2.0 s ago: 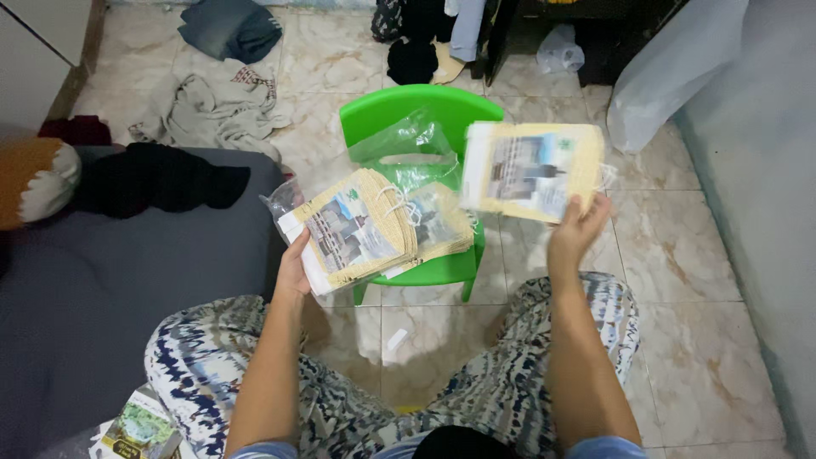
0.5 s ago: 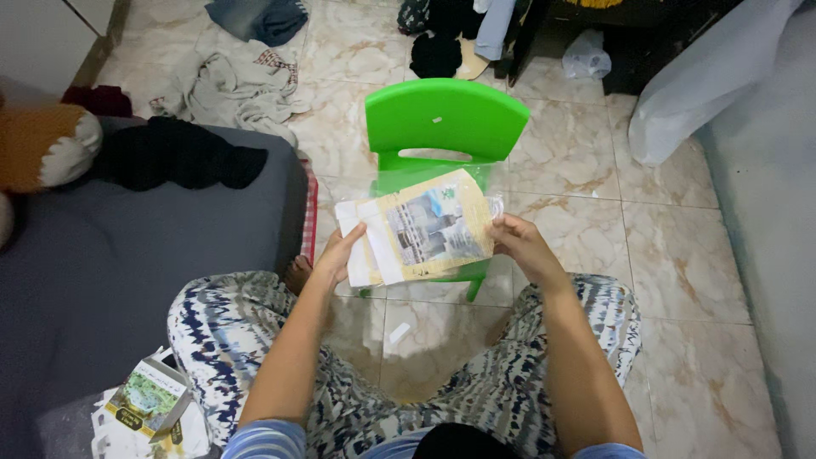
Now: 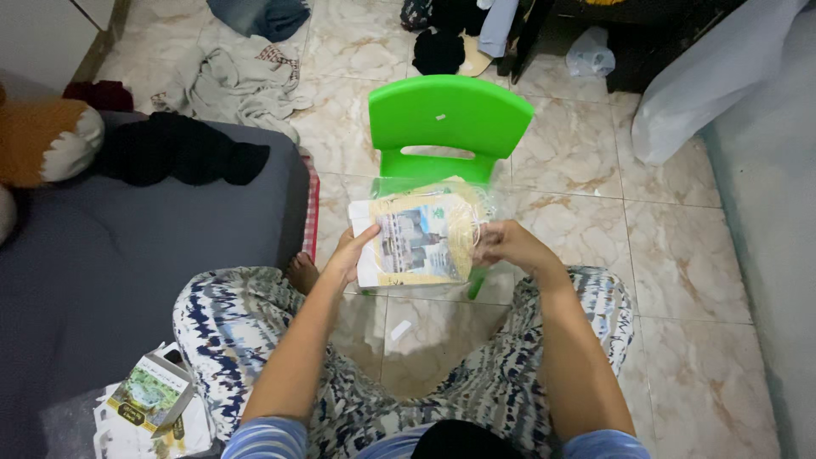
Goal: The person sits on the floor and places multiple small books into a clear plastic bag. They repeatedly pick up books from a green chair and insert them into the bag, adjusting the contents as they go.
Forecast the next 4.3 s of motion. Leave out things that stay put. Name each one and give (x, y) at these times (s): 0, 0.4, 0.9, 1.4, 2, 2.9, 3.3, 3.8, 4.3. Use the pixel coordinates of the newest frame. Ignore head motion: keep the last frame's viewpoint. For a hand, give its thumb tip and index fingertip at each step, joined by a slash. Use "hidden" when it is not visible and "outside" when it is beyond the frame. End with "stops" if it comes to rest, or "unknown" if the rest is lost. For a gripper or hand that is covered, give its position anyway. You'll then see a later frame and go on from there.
clear plastic bag of paper gift bags: (421, 227) (421, 224) (392, 202) (388, 212) (401, 212) (441, 232) (455, 272) (469, 294) (459, 255)
yellow printed paper gift bag: (416, 241) (408, 239) (374, 216) (376, 227) (400, 230) hidden hidden hidden hidden
left hand: (376, 229)/(379, 222) (365, 226)/(374, 218) (332, 213)/(362, 205) (348, 210)/(365, 203) (357, 213)/(363, 198) (375, 239)/(357, 206) (427, 305)/(425, 247) (433, 279)/(431, 264) (426, 263)/(407, 225)
right hand: (484, 253)/(470, 243) (483, 234)/(475, 240) (460, 213)/(466, 207) (467, 214)/(465, 200) (424, 197)/(413, 182) (485, 259)/(489, 242) (515, 294)/(514, 279) (518, 289)/(535, 260) (497, 267)/(506, 239)

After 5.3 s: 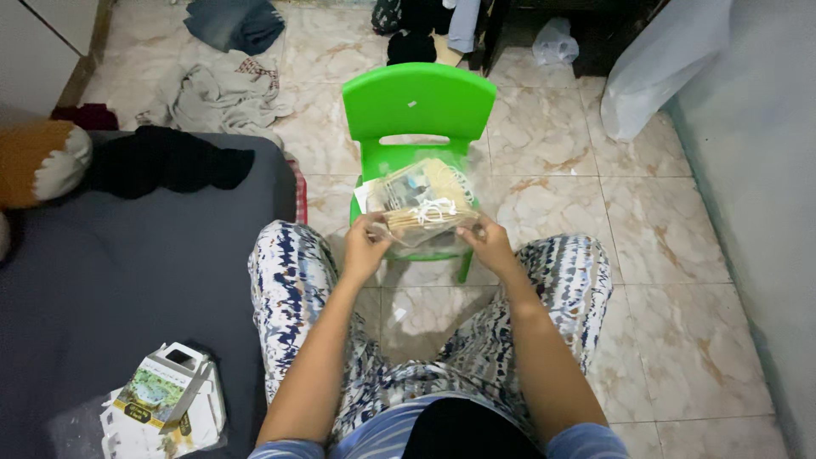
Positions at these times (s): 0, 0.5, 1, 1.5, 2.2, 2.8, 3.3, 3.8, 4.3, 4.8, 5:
clear plastic bag of paper gift bags: (427, 219) (426, 209) (432, 190) (429, 186) (427, 187) (425, 195) (431, 213) (431, 210) (420, 209) (421, 212) (419, 198)
yellow printed paper gift bag: (411, 187) (411, 187) (411, 187) (416, 155) (425, 142) (564, 85) (447, 129) (422, 113) (429, 104) (410, 143) (408, 174)
left hand: (398, 233)/(384, 219) (401, 217)/(364, 190) (408, 211)/(412, 204) (404, 214)/(409, 210) (405, 215)/(409, 200) (407, 215)/(408, 205) (404, 218)/(403, 205) (399, 206)/(396, 189) (383, 194)/(384, 182) (381, 187)/(381, 175) (386, 186)/(381, 177)
right hand: (458, 229)/(463, 213) (452, 216)/(455, 204) (498, 203)/(500, 174) (427, 182)/(451, 158) (455, 162)/(470, 150) (638, 133)/(659, 124) (538, 109)/(540, 96) (495, 92)/(493, 83) (483, 74)/(480, 63) (438, 123)/(433, 114) (431, 168)/(426, 158)

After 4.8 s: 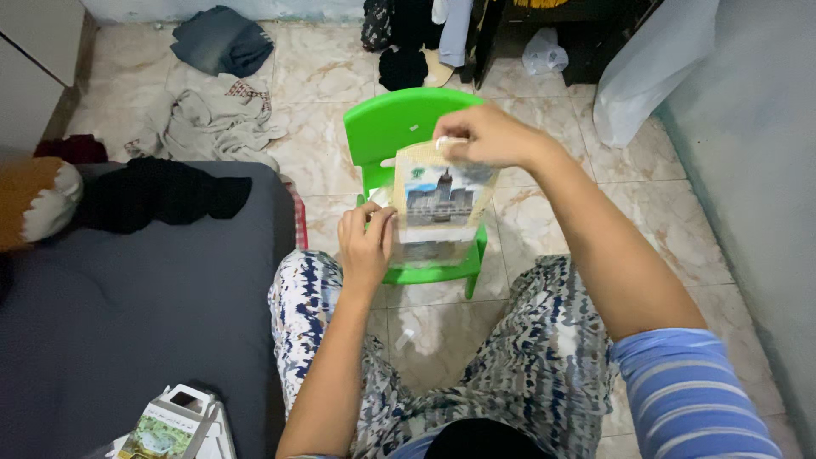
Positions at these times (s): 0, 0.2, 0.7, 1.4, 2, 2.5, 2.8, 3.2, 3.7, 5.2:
clear plastic bag of paper gift bags: (433, 245) (431, 231) (428, 235) (435, 218) (427, 206) (429, 206) (432, 207) (428, 211) (427, 231) (433, 249)
yellow printed paper gift bag: (437, 198) (430, 221) (425, 232) hidden hidden hidden hidden hidden hidden hidden
yellow printed paper gift bag: (417, 188) (417, 188) (417, 188) (417, 188) (417, 188) (417, 184) (435, 176) (489, 166) (514, 158) (440, 183)
left hand: (390, 222)/(390, 210) (396, 221)/(390, 212) (396, 223)/(389, 214) (393, 230)/(395, 214) (409, 241)/(415, 229) (420, 238)/(423, 228) (420, 236)/(423, 225) (418, 236)/(417, 223) (415, 244)/(417, 231) (406, 223)/(405, 210)
right hand: (446, 155)/(440, 146) (439, 198)/(433, 188) (434, 223)/(428, 218) (514, 122)/(514, 118) (456, 200)/(459, 190) (459, 195)/(462, 182) (460, 190)/(467, 184) (516, 179)/(523, 168) (564, 159)/(574, 137) (455, 140)/(430, 126)

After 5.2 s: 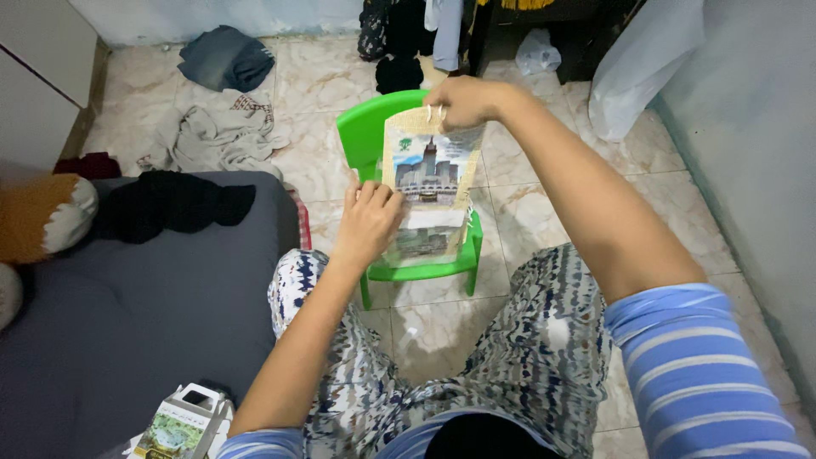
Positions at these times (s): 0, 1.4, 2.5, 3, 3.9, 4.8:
clear plastic bag of paper gift bags: (427, 236) (418, 229) (430, 201) (426, 204) (425, 213) (422, 244)
yellow printed paper gift bag: (430, 168) (413, 223) hidden hidden hidden hidden
yellow printed paper gift bag: hidden (398, 190) (398, 190) (421, 188) (502, 152) (442, 149)
left hand: (400, 211)/(399, 198) (408, 232)/(403, 231) (398, 230)/(396, 227) (401, 230)/(402, 227) (396, 228)/(399, 219) (389, 227)/(390, 214)
right hand: (446, 131)/(422, 118) (421, 208)/(411, 180) (458, 199)/(459, 194) (456, 200)/(466, 190) (549, 166)/(560, 155) (481, 110)/(476, 102)

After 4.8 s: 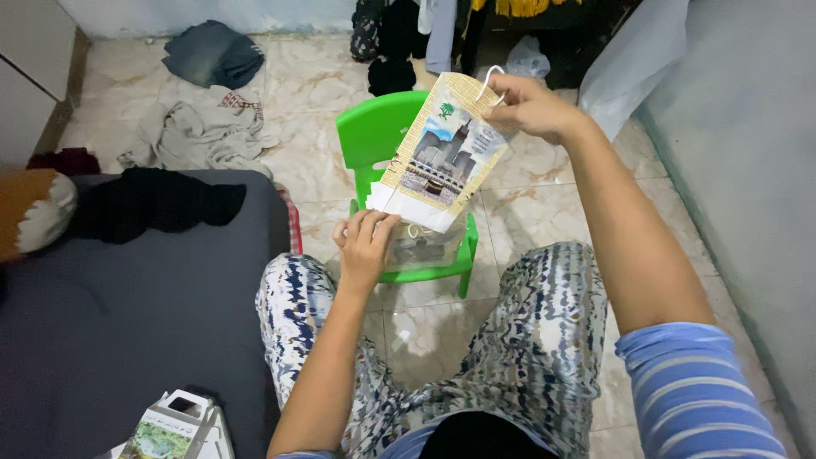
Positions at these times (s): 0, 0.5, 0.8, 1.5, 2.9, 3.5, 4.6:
clear plastic bag of paper gift bags: (425, 245) (420, 239) (422, 235) (422, 233) (420, 232) (420, 235) (428, 215)
yellow printed paper gift bag: (441, 153) (450, 147) (446, 148) (439, 150) (420, 234) (420, 238) hidden
yellow printed paper gift bag: (390, 187) (390, 187) (390, 187) (390, 187) (390, 187) (390, 187) (418, 186)
left hand: (392, 228)/(393, 215) (379, 220)/(387, 201) (385, 212)/(382, 203) (372, 210)/(368, 201) (387, 226)/(384, 218) stops
right hand: (484, 114)/(478, 106) (493, 105)/(485, 93) (487, 104)/(489, 93) (478, 103)/(475, 89) (427, 221)/(421, 213) (427, 222)/(425, 222) (450, 206)/(462, 198)

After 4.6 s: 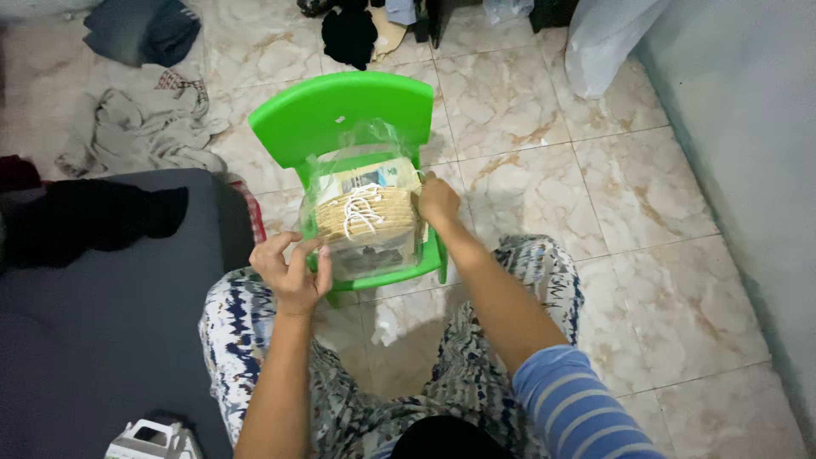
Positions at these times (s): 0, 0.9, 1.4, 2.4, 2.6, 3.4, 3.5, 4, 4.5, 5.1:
clear plastic bag of paper gift bags: (367, 227) (360, 227) (362, 238) (354, 270) (357, 269) (350, 262) (350, 260) (351, 259) (350, 258) (358, 232)
yellow printed paper gift bag: (370, 180) (388, 168) (447, 143) (351, 193) (348, 203) (340, 267) (342, 269) (348, 265) (351, 259) hidden
left hand: (323, 248)/(316, 244) (327, 246)/(323, 239) (329, 249)/(333, 237) (307, 253)/(301, 247) (310, 252)/(307, 242) (310, 250)/(302, 246) (310, 250)/(303, 247) (312, 252)/(306, 247) (313, 251)/(305, 244) (335, 260)/(327, 255)
right hand: (415, 193)/(429, 182) (424, 174)/(429, 169) (556, 137)/(567, 115) (426, 127)/(417, 114) (420, 135)/(405, 117) (373, 232)/(370, 222) (375, 231)/(376, 228) (376, 225)/(374, 227) (367, 220)/(368, 220) (426, 171)/(428, 167)

